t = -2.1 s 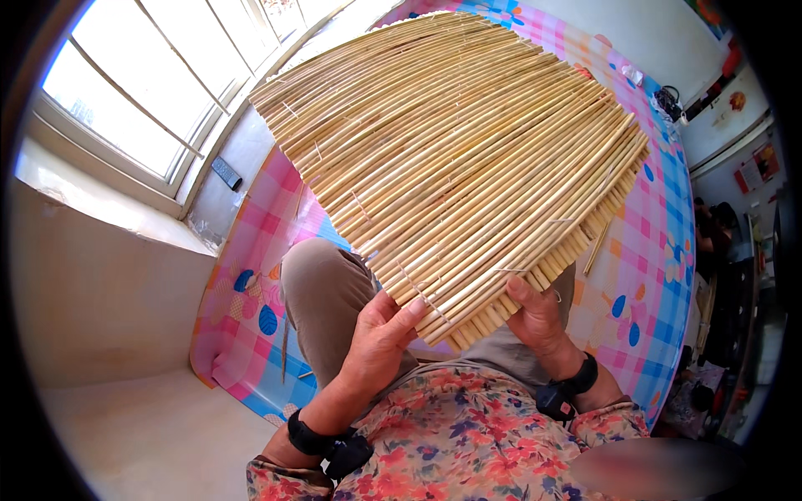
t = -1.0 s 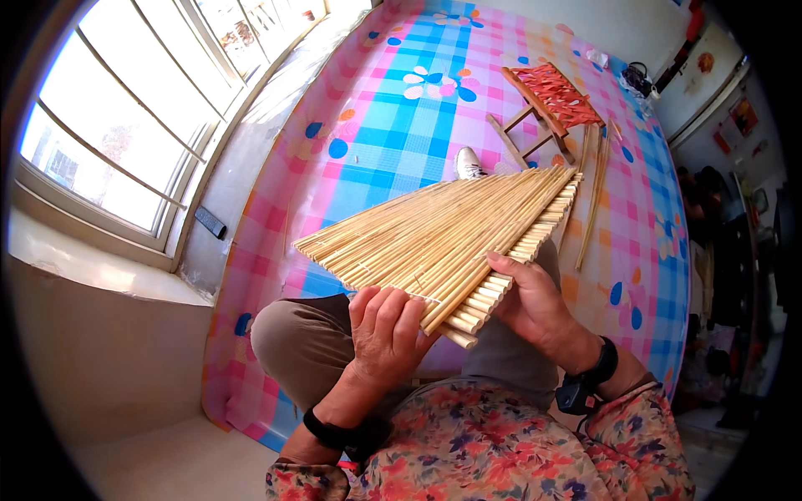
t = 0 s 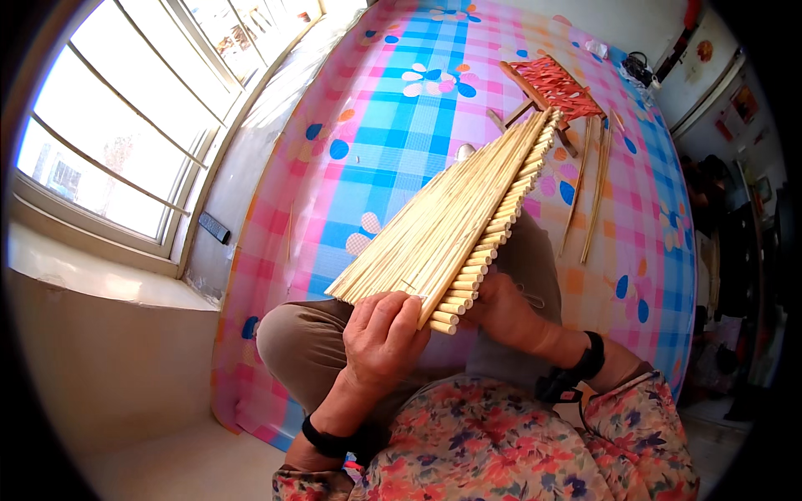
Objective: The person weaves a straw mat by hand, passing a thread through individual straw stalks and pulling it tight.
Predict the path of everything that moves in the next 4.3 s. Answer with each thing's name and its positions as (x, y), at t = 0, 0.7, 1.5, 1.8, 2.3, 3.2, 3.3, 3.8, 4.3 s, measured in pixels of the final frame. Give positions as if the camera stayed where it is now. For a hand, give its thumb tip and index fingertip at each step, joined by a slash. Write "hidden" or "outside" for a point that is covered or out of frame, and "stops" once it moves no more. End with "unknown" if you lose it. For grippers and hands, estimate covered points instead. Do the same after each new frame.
woven straw mat: (445, 223) (449, 235) (455, 240) (457, 237) stops
left hand: (419, 318)/(420, 299) (411, 331)/(413, 315) (410, 333)/(416, 317) (414, 333)/(418, 315) (414, 330)/(420, 313) (419, 326)/(425, 309) (419, 327)/(424, 310) (422, 327)/(427, 311) (417, 321)/(422, 308)
right hand: (449, 307)/(439, 301) (448, 346)/(432, 327) (440, 334)/(435, 325) (440, 335)/(430, 326) (440, 341)/(425, 316) (457, 334)/(441, 318) (457, 324)/(444, 309) (437, 337)/(418, 318) (470, 337)/(459, 320)

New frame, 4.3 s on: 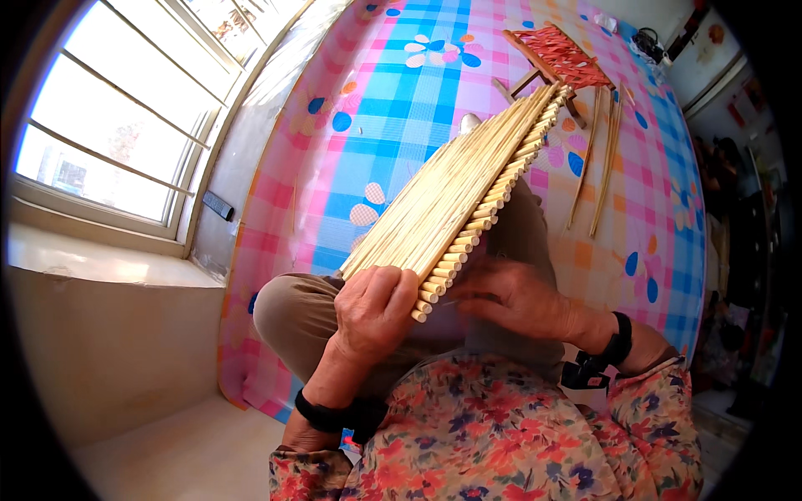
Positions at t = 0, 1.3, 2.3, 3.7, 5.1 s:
woven straw mat: (454, 198) (450, 179) (352, 94) (307, 143) (303, 141)
needle with white thread: hidden (489, 297) (293, 157) (279, 206) (270, 210)
left hand: (409, 287)/(412, 272) (390, 268)/(378, 258) (308, 197)/(281, 172) (266, 228)/(251, 216) (260, 232)/(246, 219)
right hand: (467, 305)/(456, 287) (490, 324)/(496, 330) (292, 147)/(292, 141) (300, 214)/(294, 204) (296, 218)/(281, 206)

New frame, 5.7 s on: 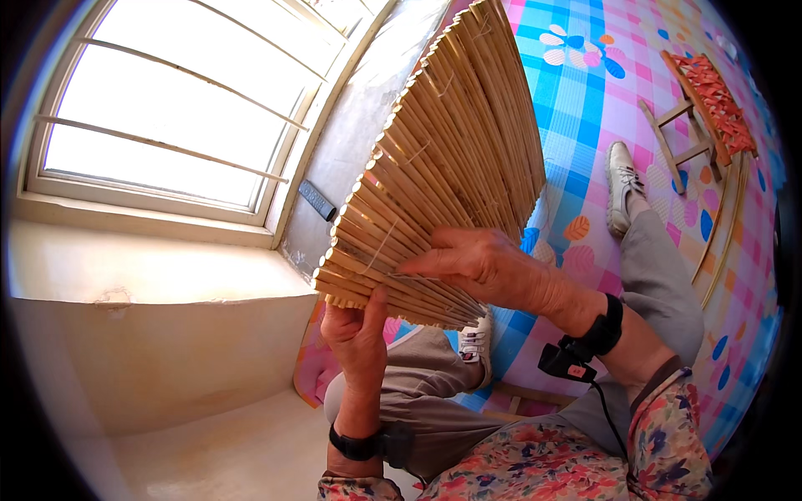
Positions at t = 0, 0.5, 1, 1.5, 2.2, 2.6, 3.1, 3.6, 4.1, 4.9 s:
woven straw mat: (444, 173) (442, 174) (451, 171) (532, 210) (594, 299) (593, 324) (592, 321) (589, 288) (589, 285) (585, 293)
left hand: (380, 291)/(359, 269) (379, 290)/(358, 269) (389, 294)/(370, 274) (491, 345)/(480, 328) (565, 413)/(583, 400) (556, 424)/(580, 412) (553, 416)/(580, 410) (526, 397)/(519, 372) (532, 379)/(538, 374) (518, 382)/(529, 372)
right hand: (433, 278)/(408, 268) (431, 287)/(410, 270) (442, 292)/(415, 273) (538, 355)/(525, 336) (667, 337)/(639, 319) (670, 377)/(639, 352) (634, 370)/(622, 343) (611, 362)/(602, 335) (607, 379)/(595, 355) (560, 393)/(544, 367)

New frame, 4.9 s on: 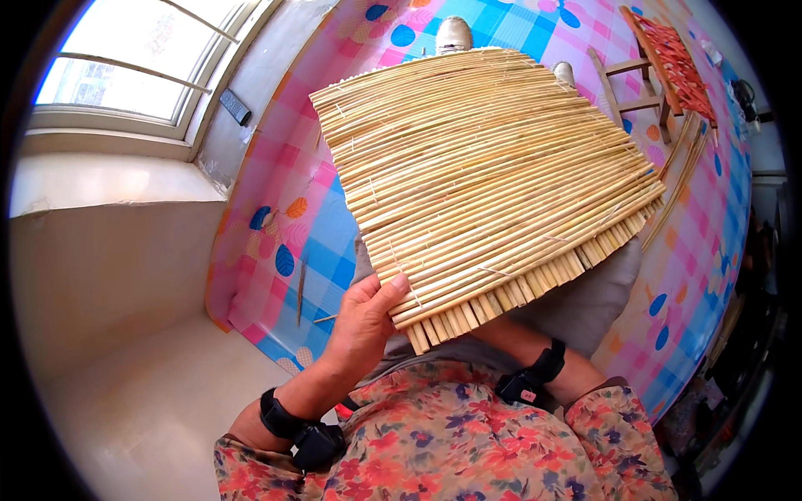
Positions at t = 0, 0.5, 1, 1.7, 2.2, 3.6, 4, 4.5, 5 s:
right hand: (452, 298)/(437, 269) (460, 304)/(437, 278) (462, 299)/(439, 273) (464, 297)/(438, 271) (461, 297)/(435, 271) (465, 296)/(435, 270) (464, 294)/(435, 269) (465, 291)/(434, 267) (469, 287)/(437, 261)

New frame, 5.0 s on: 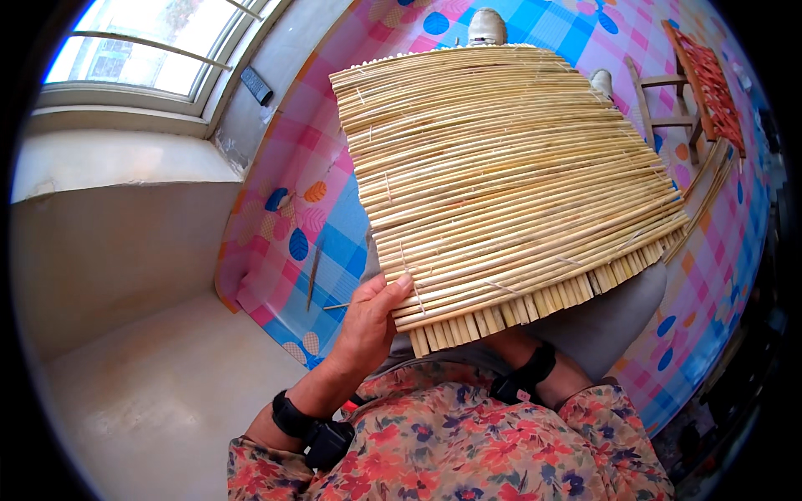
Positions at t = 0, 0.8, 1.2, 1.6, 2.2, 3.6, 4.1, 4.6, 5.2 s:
woven straw mat: (499, 190) (499, 191) (493, 195) (492, 188) (485, 188) (491, 229) (488, 215) (497, 215) (497, 222)
left hand: (404, 277)/(423, 269) (407, 279)/(425, 270) (399, 299)/(403, 289) (391, 284)/(384, 254) (397, 268)/(407, 258) (424, 330)/(427, 318) (427, 326)/(434, 319) (435, 330)/(439, 325) (435, 335)/(439, 329)
right hand: (477, 294)/(448, 263) (489, 291)/(458, 259) (489, 289)/(459, 257) (488, 285)/(459, 250) (471, 294)/(454, 243) (454, 328)/(465, 287) (451, 319)/(467, 280) (471, 321)/(494, 281) (461, 314)/(481, 280)

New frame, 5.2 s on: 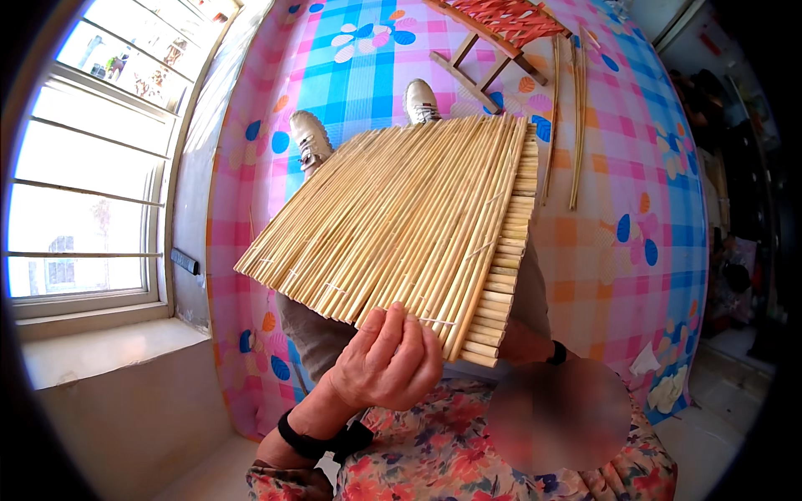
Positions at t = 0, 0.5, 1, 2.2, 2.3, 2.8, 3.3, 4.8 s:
woven straw mat: (411, 228) (407, 230) (406, 234) (370, 53) (373, 50) (373, 47) (382, 45) (414, 225)
left hand: (428, 340)/(426, 331) (424, 340)/(421, 331) (413, 335)/(413, 326) (297, 61)/(301, 35) (296, 57)/(301, 31) (299, 46)/(303, 25) (306, 55)/(309, 35) (434, 322)/(429, 314)
right hand: (447, 324)/(439, 286) (441, 327)/(431, 294) (443, 332)/(430, 309) (359, 90)/(347, 54) (359, 86)/(346, 51) (361, 83)/(339, 52) (372, 89)/(347, 58) (455, 343)/(443, 328)

